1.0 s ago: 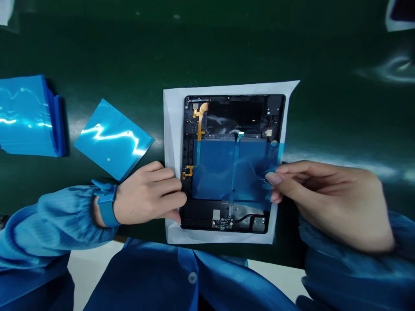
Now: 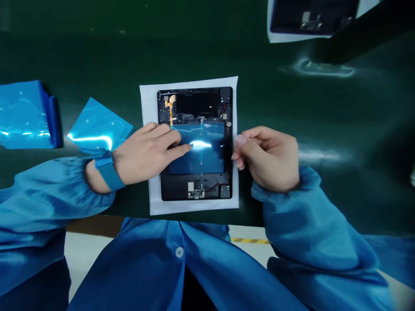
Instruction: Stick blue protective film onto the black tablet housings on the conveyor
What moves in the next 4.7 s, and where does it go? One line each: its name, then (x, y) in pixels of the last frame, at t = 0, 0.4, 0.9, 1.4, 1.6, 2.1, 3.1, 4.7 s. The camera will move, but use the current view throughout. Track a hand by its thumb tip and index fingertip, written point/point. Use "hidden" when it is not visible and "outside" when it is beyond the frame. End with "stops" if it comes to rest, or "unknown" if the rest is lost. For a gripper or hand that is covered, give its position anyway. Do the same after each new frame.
black tablet housing on white paper: (195, 143) (195, 143) (195, 143) (195, 143) (195, 143) (195, 143) (192, 149) outside
blue protective film: (197, 149) (197, 148) (190, 152) (195, 150) (195, 149) (195, 148) (192, 151) outside
black tablet housing on white paper: (311, 15) (311, 15) (311, 15) (311, 15) (311, 15) (311, 15) (311, 15) outside
left hand: (173, 149)/(189, 146) (189, 153)/(216, 146) (167, 182)/(167, 125) (169, 181)/(168, 127) (169, 182)/(167, 125) (169, 169)/(169, 125) (182, 90)/(179, 93) (112, 152)/(110, 156)
right hand: (234, 136)/(238, 144) (227, 145)/(230, 151) (177, 159)/(176, 132) (179, 186)/(181, 151) (184, 176)/(190, 140) (212, 164)/(215, 132) (234, 166)/(246, 134) outside

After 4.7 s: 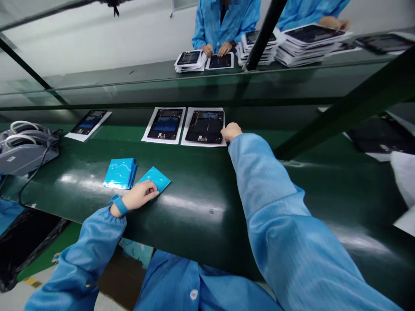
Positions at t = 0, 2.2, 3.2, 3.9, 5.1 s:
black tablet housing on white paper: (205, 127) (220, 193) (220, 193) (216, 194) (218, 187)
blue protective film: (153, 181) (144, 189) (187, 227) (218, 189) (227, 197)
left hand: (158, 192)/(154, 195) (133, 179)/(129, 180) (177, 229)/(179, 225) (189, 215)/(189, 210) (188, 212)/(188, 209)
right hand: (217, 126)/(221, 127) (133, 240)/(136, 232) (204, 233)/(197, 228) (229, 194)/(237, 195) (230, 198)/(236, 200)

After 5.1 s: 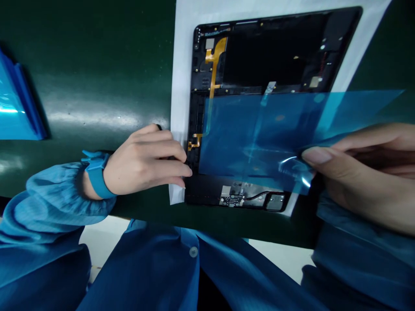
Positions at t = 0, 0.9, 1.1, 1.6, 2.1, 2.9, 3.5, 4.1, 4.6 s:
black tablet housing on white paper: (259, 117) (259, 117) (259, 117) (258, 117) (255, 124) (253, 129) (252, 128) (259, 132) (265, 145)
blue protective film: (272, 138) (273, 138) (272, 138) (269, 138) (265, 139) (259, 139) (258, 139) (251, 140) (257, 141)
left hand: (189, 185)/(188, 173) (188, 184)/(189, 171) (188, 185)/(189, 171) (189, 186)/(190, 172) (187, 183)/(187, 172) (186, 185)/(187, 173) (186, 184)/(187, 172) (189, 190)/(198, 157) (239, 155)/(265, 143)
right hand: (300, 154)/(303, 149) (297, 150)/(307, 149) (298, 153)/(308, 151) (297, 150)/(307, 151) (288, 151)/(306, 152) (284, 152)/(304, 152) (286, 153)/(303, 150) (285, 156)/(311, 145) unknown

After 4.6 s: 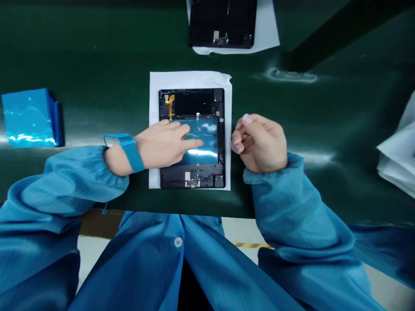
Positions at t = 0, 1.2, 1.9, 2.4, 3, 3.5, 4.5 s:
black tablet housing on white paper: (192, 138) (192, 138) (192, 138) (192, 138) (190, 147) (195, 37) outside
blue protective film: (195, 142) (196, 143) (194, 142) (192, 142) (188, 145) (194, 46) outside
black tablet housing on white paper: (222, 21) (222, 21) (222, 21) (222, 21) (222, 21) (190, 17) (140, 10)
right hand: (243, 113)/(240, 129) (180, 171)/(181, 147) (212, 143)/(213, 124) (220, 186)/(216, 165) (217, 158)/(232, 130) (230, 75)/(220, 88) unknown

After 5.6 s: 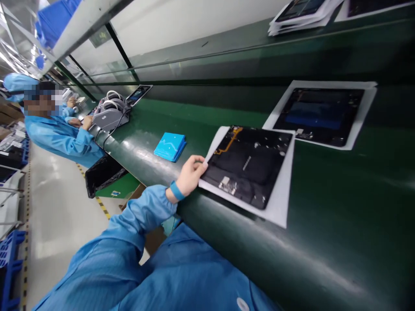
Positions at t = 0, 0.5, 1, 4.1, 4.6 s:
black tablet housing on white paper: (246, 164) (257, 198) stops
blue protective film: hidden hidden (172, 144) (222, 207) (223, 224)
left hand: (206, 163)/(203, 162) (206, 172)/(200, 174) (183, 145)/(179, 146) (212, 232)/(201, 231) (208, 211)/(211, 216)

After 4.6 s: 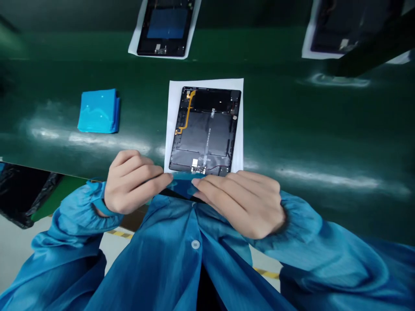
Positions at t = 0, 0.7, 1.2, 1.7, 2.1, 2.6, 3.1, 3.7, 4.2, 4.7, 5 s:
black tablet housing on white paper: (206, 130) (212, 131) (213, 127) (215, 126) (215, 124) (215, 125) (214, 127) (214, 129) (213, 130) (207, 133) (207, 133)
blue protective film: (184, 183) (219, 130) (220, 133) (224, 135) (223, 135) (222, 135) (220, 135) (217, 134) (215, 133) (215, 134) (209, 133)
left hand: (164, 179)/(169, 182) (181, 160)/(175, 167) (184, 148)/(181, 151) (185, 148)/(183, 152) (185, 147)/(184, 149) (185, 148)/(184, 150) (184, 147)/(183, 148) (184, 146)/(184, 148) (183, 147)/(184, 146) (205, 140)/(223, 137) (200, 134)/(217, 121)
right hand: (199, 192)/(192, 191) (232, 131)/(241, 129) (232, 132)/(239, 131) (232, 134)/(240, 133) (231, 135)/(239, 133) (231, 135)/(239, 133) (231, 134)/(238, 134) (230, 133)/(236, 132) (229, 131)/(236, 129) (252, 107)/(254, 121) (237, 119)/(237, 129)

